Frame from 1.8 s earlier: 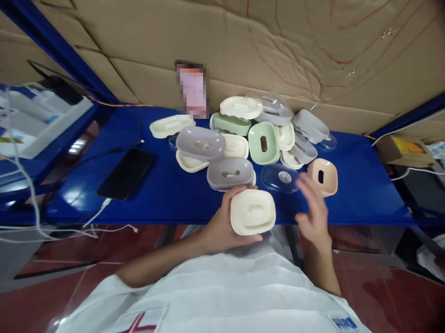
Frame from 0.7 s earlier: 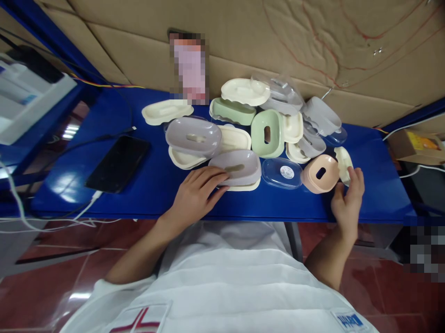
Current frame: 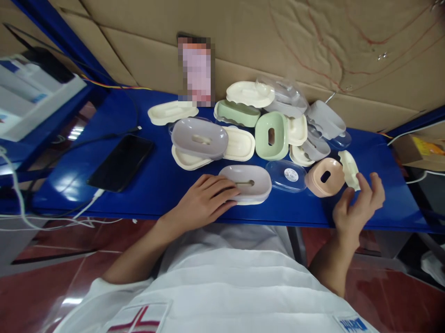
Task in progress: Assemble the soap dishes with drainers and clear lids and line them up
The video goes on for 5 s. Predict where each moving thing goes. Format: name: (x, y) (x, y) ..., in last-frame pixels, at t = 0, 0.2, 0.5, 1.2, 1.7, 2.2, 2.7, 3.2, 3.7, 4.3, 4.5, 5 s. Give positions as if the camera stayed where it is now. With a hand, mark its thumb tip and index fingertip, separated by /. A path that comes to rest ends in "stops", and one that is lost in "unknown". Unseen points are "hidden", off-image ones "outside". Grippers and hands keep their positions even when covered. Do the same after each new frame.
gray soap drainer: (245, 182) (245, 182) (243, 183) (242, 192) (241, 194) (247, 200) (389, 192) (381, 188) stops
cream soap dish base: (249, 201) (248, 200) (244, 202) (244, 194) (240, 194) (244, 199) hidden hidden hidden hidden hidden hidden
clear plastic lid: (286, 176) (286, 176) (286, 176) (246, 191) (245, 193) (250, 198) (392, 191) (384, 186) stops
gray soap drainer: (200, 139) (200, 139) (200, 139) (200, 139) (200, 139) (200, 139) (200, 139) (226, 177) (230, 183) (213, 190) (194, 181) (210, 192)
cream soap dish base: (189, 161) (189, 161) (189, 161) (189, 161) (189, 161) (189, 161) (191, 162) (201, 178) (228, 202) (215, 190) (197, 182) (215, 192)
green soap drainer: (271, 136) (271, 136) (271, 136) (271, 136) (271, 136) (271, 136) (271, 136) (271, 136) (271, 136) (271, 136) (271, 136) (281, 152)
cream soap dish base: (238, 144) (238, 144) (238, 144) (238, 144) (238, 144) (238, 144) (238, 144) (238, 144) (238, 144) (227, 147) (228, 152) (229, 161)
left hand: (234, 200)/(240, 193) (234, 201)/(240, 194) (234, 204)/(240, 197) (234, 214)/(233, 175) (233, 214)/(238, 182) (234, 219)/(239, 184) (198, 176)/(195, 163) (210, 199)/(213, 197) (219, 203)/(229, 189) (203, 208)/(211, 199) (189, 202)/(197, 192) (203, 209)/(211, 201)
right hand: (345, 190)/(356, 174) (300, 199)/(301, 182) (254, 207)/(243, 194) (255, 210)/(249, 193) (253, 215)/(243, 202) (254, 222)/(249, 196) (369, 192)/(409, 193) (297, 197)/(307, 171) (247, 208)/(232, 197) (251, 184)/(235, 165) (248, 188)/(234, 172) (271, 179)/(263, 163)

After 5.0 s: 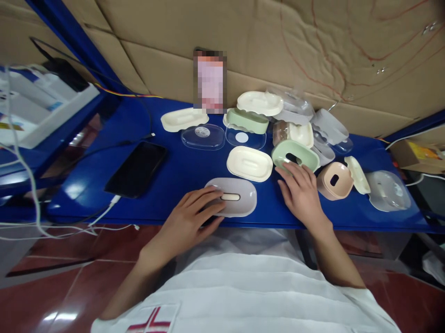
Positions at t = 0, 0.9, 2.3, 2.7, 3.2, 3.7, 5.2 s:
cream soap dish base: (357, 174) (357, 174) (357, 174) (357, 174) (350, 176) (303, 193) (256, 197)
gray soap drainer: (231, 197) (228, 197) (300, 186) (374, 150) (371, 154) stops
cream soap dish base: (231, 197) (229, 198) (299, 188) hidden hidden hidden hidden
clear plastic lid: (203, 137) (211, 152) (305, 185) (377, 148) (373, 152) stops
peach soap drainer: (334, 180) (334, 180) (334, 180) (334, 180) (334, 180) (272, 202) (257, 197)
cream soap dish base: (250, 164) (250, 164) (250, 164) (250, 171) (237, 172) (235, 164) (235, 164)
left hand: (219, 214)/(227, 206) (221, 214)/(214, 187) (223, 216)/(227, 187) (240, 204)/(248, 186) (228, 194)/(238, 188) (267, 239)/(275, 221) (242, 213)/(249, 204)
right hand: (283, 184)/(275, 168) (225, 168)/(213, 144) (302, 211)/(322, 193) (369, 151)/(387, 145) (341, 186)/(349, 180) (298, 210)/(299, 194) (285, 171)/(286, 155)

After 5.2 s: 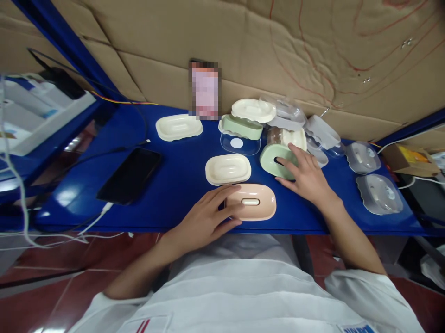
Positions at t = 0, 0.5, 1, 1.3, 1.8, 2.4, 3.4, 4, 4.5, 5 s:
peach soap drainer: (250, 202) (250, 203) (250, 203) (250, 203) (251, 209) (252, 205) (268, 206) (313, 190) (377, 149) (377, 151)
clear plastic lid: (240, 143) (241, 145) (259, 165) (248, 183) (250, 200) (253, 200) (269, 203) (319, 190) (380, 146) (380, 150)
green soap drainer: (279, 162) (272, 173) (276, 167) stops
left hand: (236, 218)/(243, 209) (222, 149)/(228, 151) (241, 157)/(243, 156) (239, 170)/(245, 167) (243, 222)/(255, 185) (241, 215)/(254, 184) (249, 216)/(257, 204) (250, 205)/(258, 189) (240, 185)/(243, 177) (239, 184)/(241, 178)
right hand: (279, 176)/(279, 159) (276, 186)/(268, 174) (268, 182)/(257, 171) (261, 199)/(254, 176) (260, 232)/(245, 197) (259, 221)/(245, 202) (270, 232)/(268, 207) (310, 208)/(317, 186) (363, 154)/(387, 143) (348, 166)/(354, 169)

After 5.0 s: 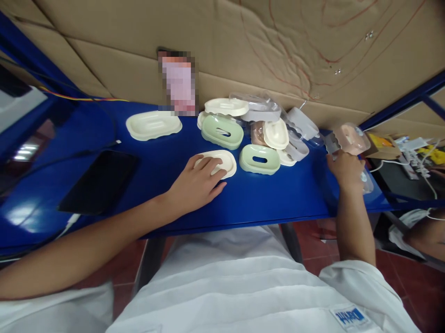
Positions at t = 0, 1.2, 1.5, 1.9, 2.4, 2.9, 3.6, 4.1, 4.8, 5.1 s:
green soap drainer: (259, 159) (259, 159) (260, 159) (250, 172) (248, 161) (249, 175) (245, 163) (251, 178) (245, 177) (249, 179)
cream soap dish base: (214, 165) (230, 183) (211, 163) (203, 159) stops
cream soap dish base: (276, 133) (276, 133) (276, 133) (275, 132) (267, 162) (258, 198) (252, 191) (251, 197) (244, 192) (248, 180)
clear plastic lid: (317, 140) (312, 168) (314, 170) stops
left hand: (223, 180)/(226, 174) (228, 200)/(232, 198) (215, 176)/(220, 172) (220, 184)/(237, 173) (228, 186)/(232, 173) (235, 191)/(238, 184) (230, 180)/(234, 173) (236, 189)/(240, 185) (227, 180)/(231, 173) (227, 184)/(232, 176)
right hand: (327, 156)/(332, 157) (310, 178)/(311, 173) (269, 176)/(264, 164) (259, 163)/(258, 148) (273, 177)/(271, 170) (270, 194)/(277, 195) (258, 196)/(260, 158) (273, 189)/(266, 157) (254, 201)/(239, 183) (283, 151)/(286, 136)

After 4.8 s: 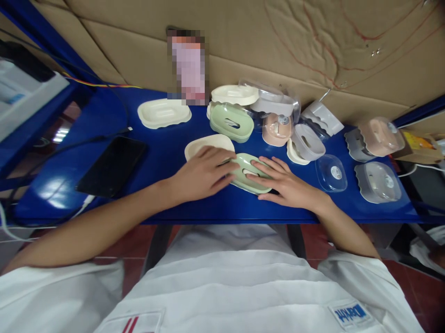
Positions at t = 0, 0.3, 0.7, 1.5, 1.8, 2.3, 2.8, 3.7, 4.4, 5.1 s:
green soap drainer: (252, 173) (255, 175) (254, 176) (254, 182) (255, 184) (255, 181) (318, 160) (337, 149) (342, 148) (342, 148)
cream soap dish base: (209, 149) (209, 149) (209, 149) (209, 149) (209, 149) (209, 149) (209, 149) (208, 149) (214, 153) (236, 184)
cream soap dish base: (250, 189) (255, 176) (253, 176) hidden hidden hidden hidden hidden hidden hidden
clear plastic lid: (332, 173) (331, 172) (331, 171) (256, 180) (257, 181) (258, 178) (321, 158) (339, 145) (345, 146) (345, 146)
gray soap drainer: (323, 118) (323, 118) (323, 118) (323, 118) (323, 118) (323, 118) (323, 118) (323, 118) (255, 171) (239, 167)
left hand: (232, 174)/(237, 167) (233, 179)/(238, 170) (236, 186)/(238, 185) (239, 192)/(247, 177) (241, 194)/(249, 178) (241, 190)/(247, 176) (239, 192)/(250, 178) (228, 170)/(234, 161) (221, 167)/(227, 157) (238, 190)/(244, 163)
right hand: (260, 198)/(246, 178) (297, 146)/(302, 130) (318, 171)/(340, 155) (259, 205)/(254, 179) (258, 204)/(256, 183) (262, 200)/(254, 178) (307, 181)/(325, 156) (324, 121)/(330, 114) (258, 193)/(256, 182) (247, 188)/(240, 179)

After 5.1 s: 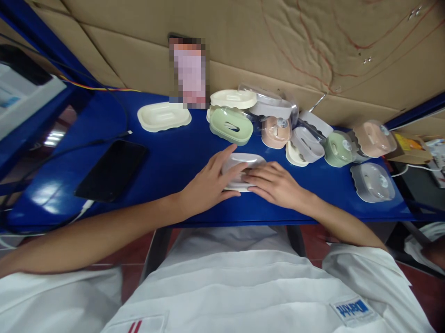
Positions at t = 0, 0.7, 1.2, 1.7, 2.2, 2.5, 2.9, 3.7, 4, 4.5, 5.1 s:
cream soap dish base: (238, 187) (243, 184) (244, 174) hidden hidden hidden hidden hidden hidden hidden hidden
gray soap drainer: (243, 170) (243, 171) (245, 173) (240, 173) (239, 173) (240, 173) (241, 173) (362, 126) (362, 131) (349, 138) (349, 123)
clear plastic lid: (275, 104) (275, 104) (309, 108) (243, 167) (241, 170) (242, 169) (243, 169) (364, 123) (364, 128) (352, 135) (352, 119)
cream soap dish base: (164, 117) (164, 117) (164, 117) (164, 117) (164, 117) (164, 117) (164, 117) (167, 114) (173, 123) (180, 141) (220, 166)
left hand: (239, 193)/(245, 166) (238, 188)/(243, 166) (237, 190)/(241, 152) (242, 192)/(242, 152) (238, 191)/(234, 160) (237, 192)/(241, 156) (236, 190)/(241, 153) (199, 137)/(195, 118) (199, 142)/(192, 140) (201, 155)/(195, 151) (226, 181)/(232, 176)
right hand: (248, 190)/(241, 181) (257, 172)/(249, 160) (298, 112)/(304, 98) (247, 190)/(235, 177) (248, 189)/(231, 176) (248, 189)/(233, 176) (249, 187)/(234, 171) (348, 135)/(379, 115) (350, 136)/(373, 124) (328, 158)/(363, 129) (334, 131)/(334, 130)

